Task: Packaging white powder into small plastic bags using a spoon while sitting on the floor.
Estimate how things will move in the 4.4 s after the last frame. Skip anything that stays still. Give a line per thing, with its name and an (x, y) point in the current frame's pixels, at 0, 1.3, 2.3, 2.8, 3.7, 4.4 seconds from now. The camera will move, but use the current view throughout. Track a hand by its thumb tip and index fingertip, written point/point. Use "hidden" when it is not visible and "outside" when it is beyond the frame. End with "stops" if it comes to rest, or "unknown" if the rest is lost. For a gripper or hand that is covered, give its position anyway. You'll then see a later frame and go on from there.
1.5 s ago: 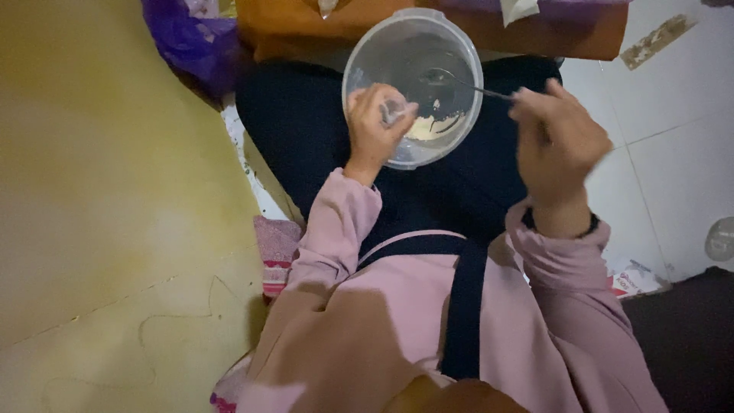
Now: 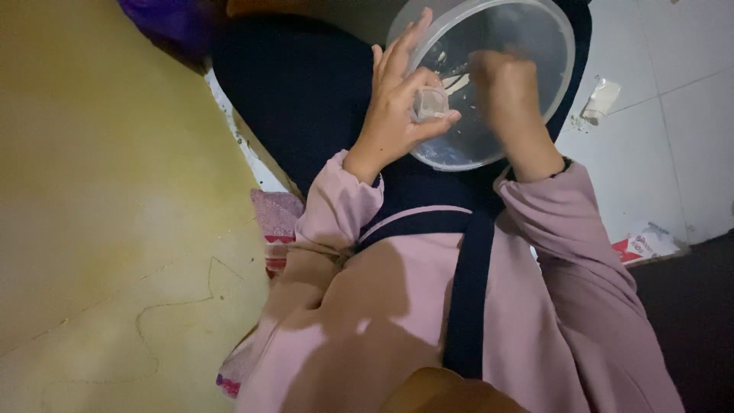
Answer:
metal spoon: (461, 64) (486, 74) (500, 70) (463, 72) (496, 70) (532, 63)
small clear plastic bag: (430, 103) (420, 89) (421, 87) (423, 100) (415, 90) (421, 91)
round clear plastic container: (482, 80) (471, 77) (470, 77) (472, 77) (464, 75) (461, 75)
left hand: (456, 115)/(440, 101) (435, 95)/(418, 89) (437, 80)/(428, 78) (447, 95)/(432, 87) (436, 90)/(423, 80) (438, 94)/(424, 83)
right hand: (479, 73)/(472, 58) (559, 61)/(556, 63) (551, 67)/(544, 70) (485, 70)/(479, 52) (553, 57)/(550, 54) (634, 52)/(644, 43)

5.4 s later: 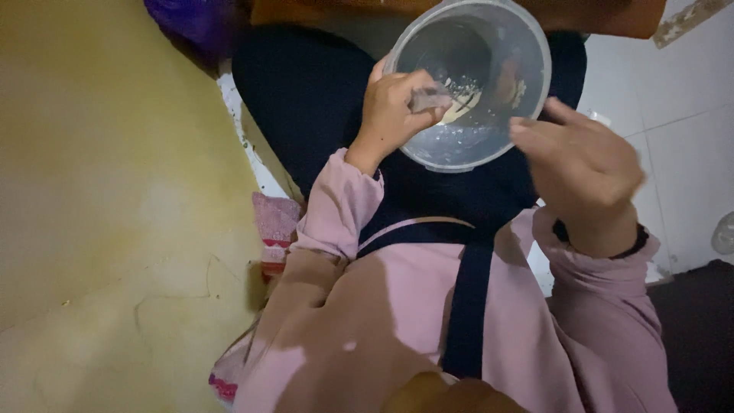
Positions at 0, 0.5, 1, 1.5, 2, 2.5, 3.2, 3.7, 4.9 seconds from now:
metal spoon: (476, 114) (495, 73) (475, 87) (464, 95) (465, 95) (500, 83) (540, 91) (532, 79) (519, 76)
left hand: (445, 107)/(435, 97) (460, 103)/(450, 85) (461, 110)/(443, 94) (461, 111)/(443, 93) (455, 105)/(440, 93) (443, 107)/(431, 91) (447, 103)/(435, 99) (448, 109)/(438, 95) (454, 100)/(442, 87)
right hand: (520, 125)/(514, 133) (524, 96)/(512, 70) (503, 93)/(497, 85) (477, 93)/(472, 90) (481, 95)/(476, 88) (553, 72)/(554, 59) (596, 85)/(599, 76) (620, 66)/(628, 65) (573, 84)/(565, 94)

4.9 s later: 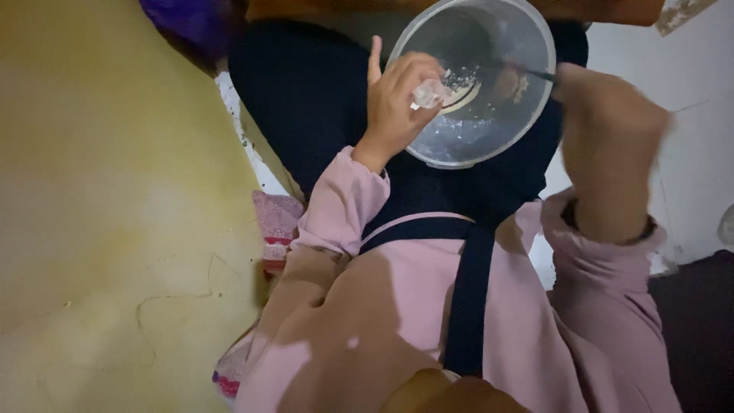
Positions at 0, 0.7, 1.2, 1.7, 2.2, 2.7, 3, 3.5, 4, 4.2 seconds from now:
metal spoon: (518, 70) (483, 71) (466, 84) (461, 87) (512, 89) (543, 86) (541, 79) (521, 80) (469, 112) (466, 113)
small clear plastic bag: (429, 95) (424, 107) (425, 112) (426, 109) (417, 94) (430, 95) (433, 102) (429, 104) stops
left hand: (453, 95)/(440, 83) (448, 106)/(433, 98) (450, 113)/(435, 107) (452, 112)/(440, 100) (440, 95)/(430, 89) (447, 94)/(435, 87) (452, 104)/(441, 93) stops
right hand: (574, 78)/(565, 88) (507, 73)/(498, 51) (485, 90)/(485, 75) (484, 81)/(479, 73) (568, 75)/(570, 69) (607, 80)/(606, 70) (637, 67)/(646, 56) (605, 59)/(608, 57) (513, 115)/(508, 120) (502, 132)/(502, 139)

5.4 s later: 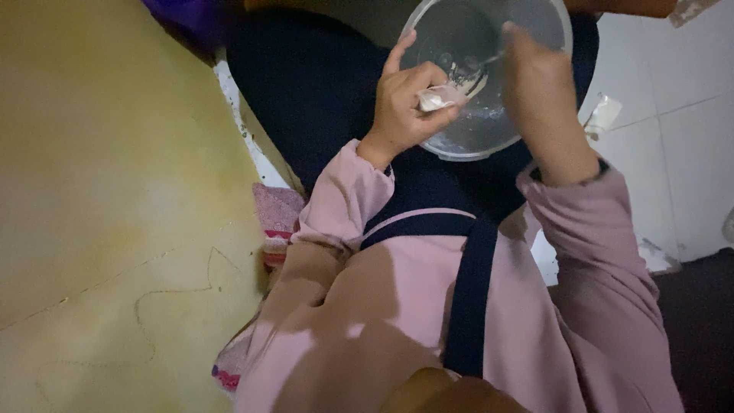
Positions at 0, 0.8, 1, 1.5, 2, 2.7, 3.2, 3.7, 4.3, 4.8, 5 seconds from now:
metal spoon: (482, 62) (469, 71) (482, 63) (564, 56) (539, 61) (464, 101) (473, 108) (519, 79) (472, 67) (459, 76) (454, 73)
small clear plastic bag: (438, 99) (437, 96) (430, 90) (434, 91) (431, 97) (429, 89) (429, 93) (426, 87) (430, 88) stops
round clear plastic container: (484, 71) (487, 71) (482, 69) (473, 72) (473, 73) (472, 70) (471, 69) stops
left hand: (459, 96)/(446, 98) (460, 95)/(445, 94) (449, 92)/(433, 84) (451, 93)/(439, 83) (446, 100)/(438, 91) (444, 92)/(437, 84) (445, 90)/(438, 86) (443, 84)/(440, 74) (455, 88)/(440, 79) stops
right hand: (510, 51)/(510, 23) (484, 56)/(481, 47) (524, 53)/(519, 31) (647, 41)/(667, 23) (615, 29)/(634, 16) (501, 112)/(499, 122) (514, 103)/(511, 121) (577, 83)/(581, 110) (495, 72)/(489, 55) (475, 61)/(474, 57) (466, 64)/(464, 63)

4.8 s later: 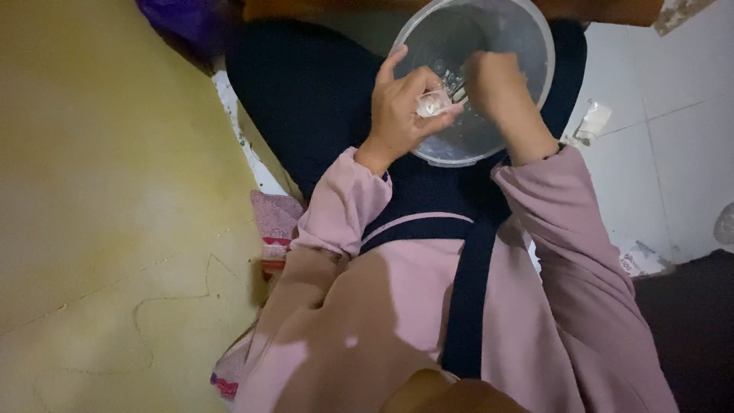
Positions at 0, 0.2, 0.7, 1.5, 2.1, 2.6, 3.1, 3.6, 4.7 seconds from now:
metal spoon: (458, 88) (453, 86) (473, 98) (542, 90) (540, 74) (505, 91) (468, 116) (506, 94) (472, 96)
left hand: (459, 104)/(441, 96) (457, 105)/(439, 98) (454, 110)/(434, 97) (455, 105)/(436, 92) (451, 114)/(441, 104) (451, 113)/(443, 95) (450, 104)/(432, 97) (450, 94)/(440, 93) (474, 122)/(444, 103)
right hand: (474, 75)/(472, 70) (465, 78)/(463, 77) (508, 86)/(497, 73) (610, 74)/(611, 66) (629, 50)/(627, 39) (568, 70)/(567, 73) (503, 132)/(499, 140) (534, 88)/(530, 76) (500, 87)/(494, 90)

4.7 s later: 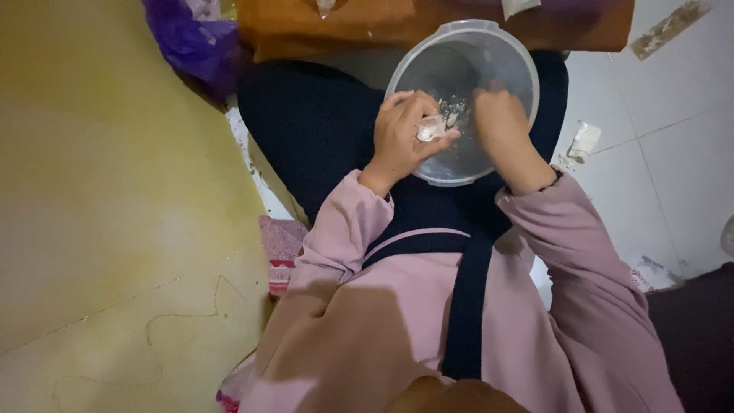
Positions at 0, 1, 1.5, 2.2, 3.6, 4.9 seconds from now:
metal spoon: (463, 115) (485, 107) (517, 108) (517, 94) (475, 91) hidden
small clear plastic bag: (430, 128) (413, 116) (416, 119) (422, 122) (418, 120) (457, 158)
round clear plastic container: (462, 102) (450, 101) (449, 104) (447, 105) (452, 105) (464, 102)
left hand: (460, 137)/(432, 121) (437, 120)/(416, 106) (437, 119)/(418, 108) (433, 125)/(421, 110) (441, 118)/(423, 108) (489, 165)/(462, 148)
right hand: (488, 106)/(483, 109) (530, 103)/(527, 93) (567, 99)/(566, 90) (581, 77)/(580, 72) (501, 101)/(494, 88) (500, 113)/(491, 101)

